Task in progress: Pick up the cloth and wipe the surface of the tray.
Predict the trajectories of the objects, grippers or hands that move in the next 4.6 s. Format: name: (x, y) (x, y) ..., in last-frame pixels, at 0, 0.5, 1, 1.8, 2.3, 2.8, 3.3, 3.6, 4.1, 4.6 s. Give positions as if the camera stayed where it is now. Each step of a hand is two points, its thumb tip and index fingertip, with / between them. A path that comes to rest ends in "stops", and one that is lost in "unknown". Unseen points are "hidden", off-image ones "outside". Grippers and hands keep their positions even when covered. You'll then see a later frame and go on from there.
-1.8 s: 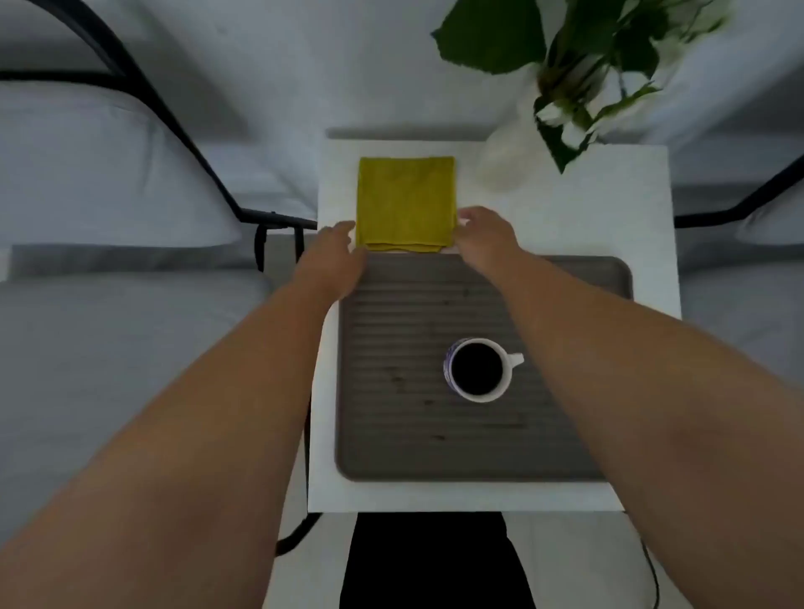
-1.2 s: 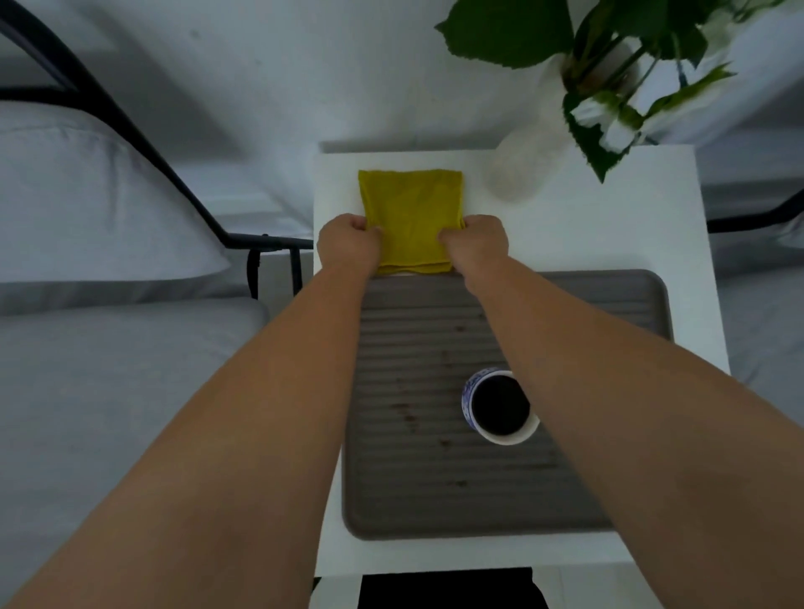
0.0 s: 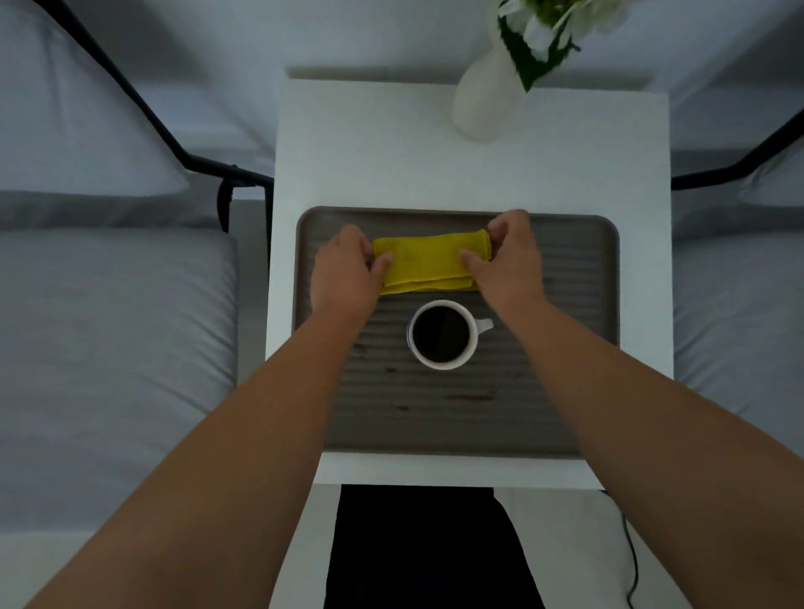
yellow cloth: (431, 261) (425, 262) (460, 264) (462, 261) (488, 274) (480, 269) (457, 275) (440, 275) (544, 302) (528, 297)
left hand: (386, 252)/(366, 253) (345, 270)/(320, 235) stops
right hand: (463, 255)/(486, 233) (396, 277)/(381, 255) (431, 269)/(421, 261) (433, 256)/(427, 252) (463, 276)/(454, 267) (452, 290)/(441, 284) (423, 286)/(416, 278) (413, 284)/(406, 271) (531, 288)/(529, 276) (513, 283)/(503, 273)

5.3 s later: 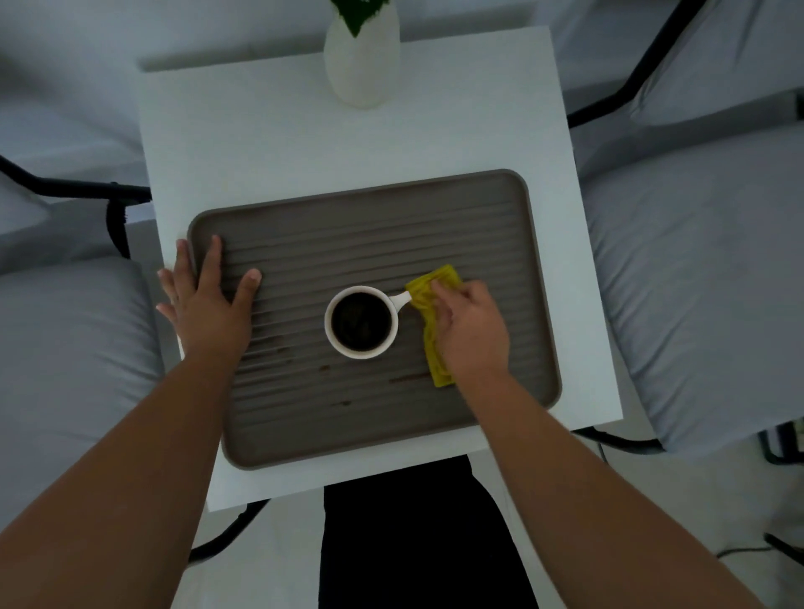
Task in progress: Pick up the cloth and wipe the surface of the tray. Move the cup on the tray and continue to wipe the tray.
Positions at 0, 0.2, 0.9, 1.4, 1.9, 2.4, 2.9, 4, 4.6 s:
yellow cloth: (442, 323) (494, 323) (459, 318) (461, 337) (461, 337) (461, 337) (461, 337) (426, 323) (368, 318)
blue and white cup of coffee: (362, 321) (362, 321) (362, 321) (362, 321) (360, 322) (310, 263) (288, 239) stops
left hand: (256, 272)/(219, 238) (257, 274)/(219, 240) (262, 277)/(223, 243) (291, 329)/(287, 311) (332, 352)/(331, 319) (288, 292)/(281, 255) (268, 264)/(265, 219) (333, 457)/(210, 389) (330, 458)/(207, 393)
right hand: (441, 300)/(438, 283) (502, 296)/(501, 280) (448, 323)/(440, 291) (428, 296)/(402, 277) (401, 312)/(384, 297) (354, 256)/(337, 241) (336, 233)/(319, 212) (402, 335)/(397, 304) (359, 339)/(337, 305)

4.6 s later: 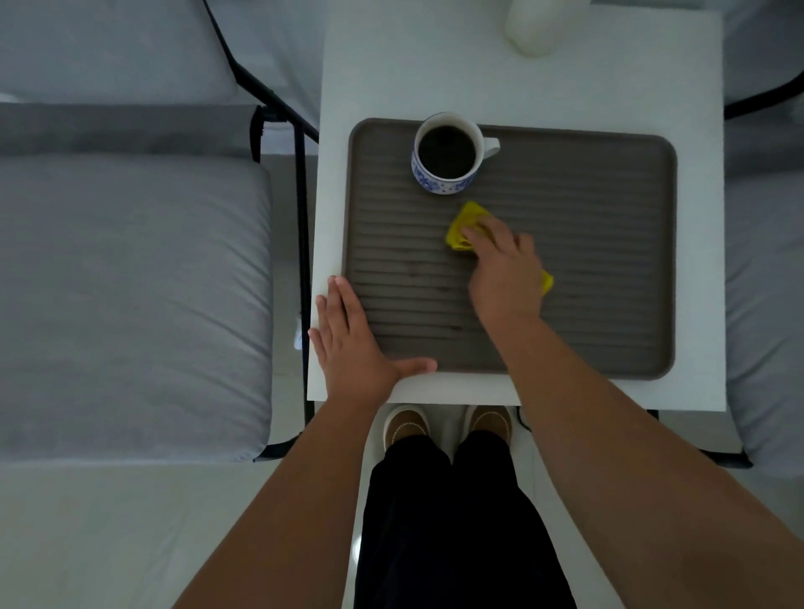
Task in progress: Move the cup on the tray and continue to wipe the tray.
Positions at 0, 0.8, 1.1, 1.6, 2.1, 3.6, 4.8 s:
yellow cloth: (494, 247) (453, 230) (520, 239) (431, 233) (444, 277) (483, 269) (630, 276)
right hand: (483, 264)/(467, 229) (438, 242)/(424, 215) (512, 261)/(489, 236) (422, 255)/(394, 228) (433, 307)/(405, 273) (471, 299)/(442, 270) (628, 312)/(623, 260)

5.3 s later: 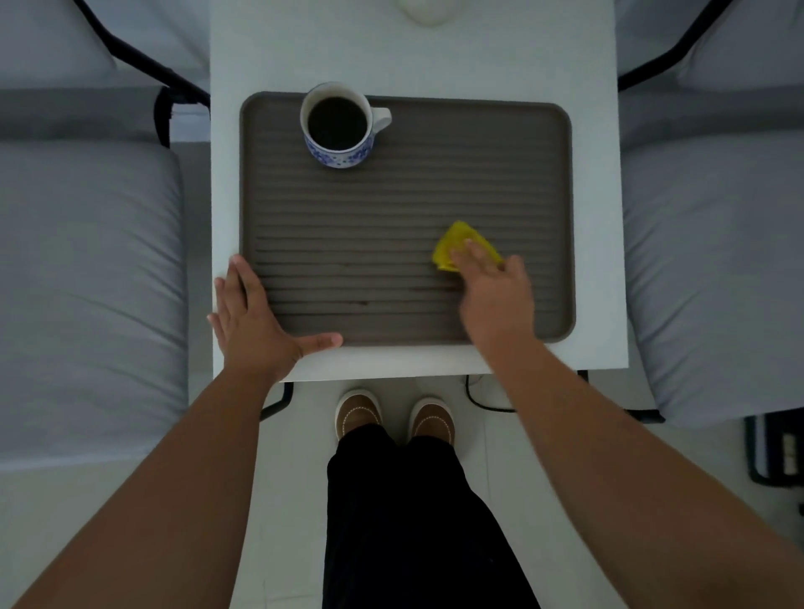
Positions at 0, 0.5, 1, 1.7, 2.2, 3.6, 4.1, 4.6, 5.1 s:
yellow cloth: (470, 257) (498, 249) (494, 239) (505, 288) (502, 303) (499, 309) (381, 305) (358, 302) (475, 306)
left hand: (344, 339)/(239, 255) (344, 341)/(242, 255) (346, 339)/(244, 254) (349, 344)/(247, 255) (348, 346)/(246, 255) (336, 355)/(246, 259) stops
right hand: (476, 287)/(461, 242) (507, 268)/(494, 235) (501, 269)/(491, 228) (492, 320)/(486, 284) (511, 331)/(486, 304) (507, 341)/(482, 307) (380, 335)/(354, 305) (344, 339)/(326, 303) (473, 326)/(448, 307)

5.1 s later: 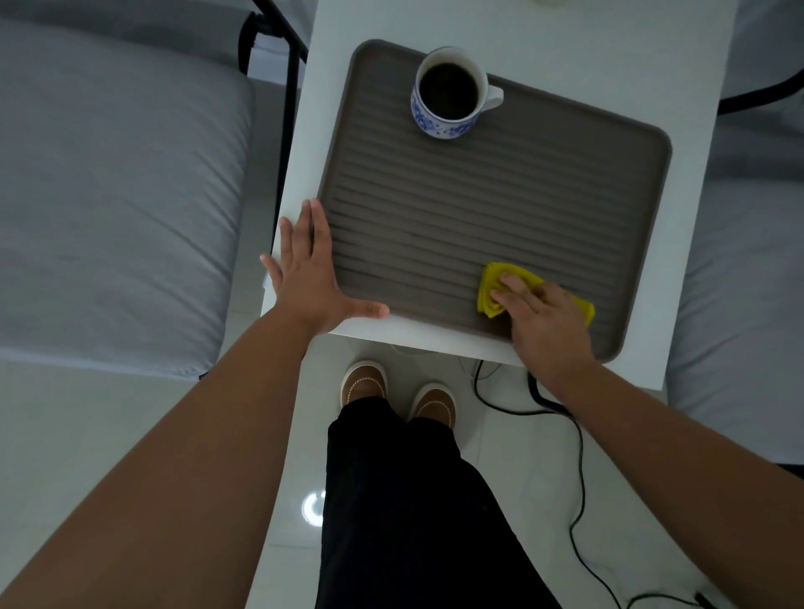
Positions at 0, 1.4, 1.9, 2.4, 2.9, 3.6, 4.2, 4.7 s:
yellow cloth: (531, 296) (547, 283) (440, 202) (386, 168) (500, 284) (444, 274) (497, 207) (593, 226)
right hand: (524, 316)/(503, 292) (534, 292)/(517, 269) (437, 214)/(409, 191) (363, 170)/(347, 146) (496, 292)/(466, 286) (442, 298)/(416, 300) (483, 212)/(466, 185) (589, 236)/(577, 203)

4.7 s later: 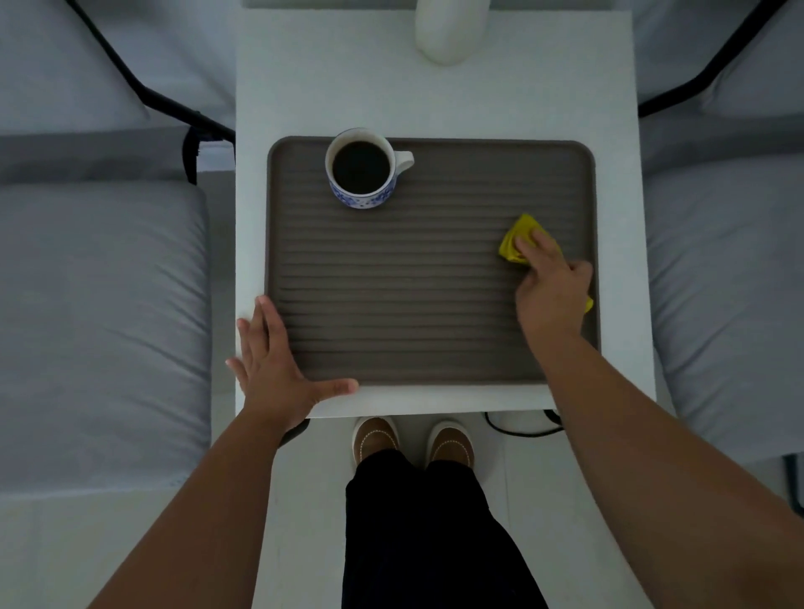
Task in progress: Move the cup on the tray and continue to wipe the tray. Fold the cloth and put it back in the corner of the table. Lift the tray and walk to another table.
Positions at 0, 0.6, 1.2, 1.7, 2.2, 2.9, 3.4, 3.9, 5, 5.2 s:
yellow cloth: (540, 259) (438, 319) (454, 321) (517, 325) (593, 335) (608, 92) outside (591, 38) (590, 55) (590, 55)
left hand: (359, 385)/(262, 296) (370, 377)/(276, 294) (421, 305)/(411, 290) (490, 305)/(487, 277) (533, 297)/(538, 269) (497, 86)/(529, 65) outside (528, 100)/(536, 81) (408, 109)/(413, 80) (383, 182)/(328, 101)
right hand: (538, 269)/(520, 239) (432, 319)/(434, 299) (462, 369)/(474, 341) (497, 333)/(493, 296) (620, 306)/(569, 293) (642, 77)/(633, 72) outside (628, 113)/(614, 111) (469, 168)/(458, 145) (431, 165)/(422, 145)

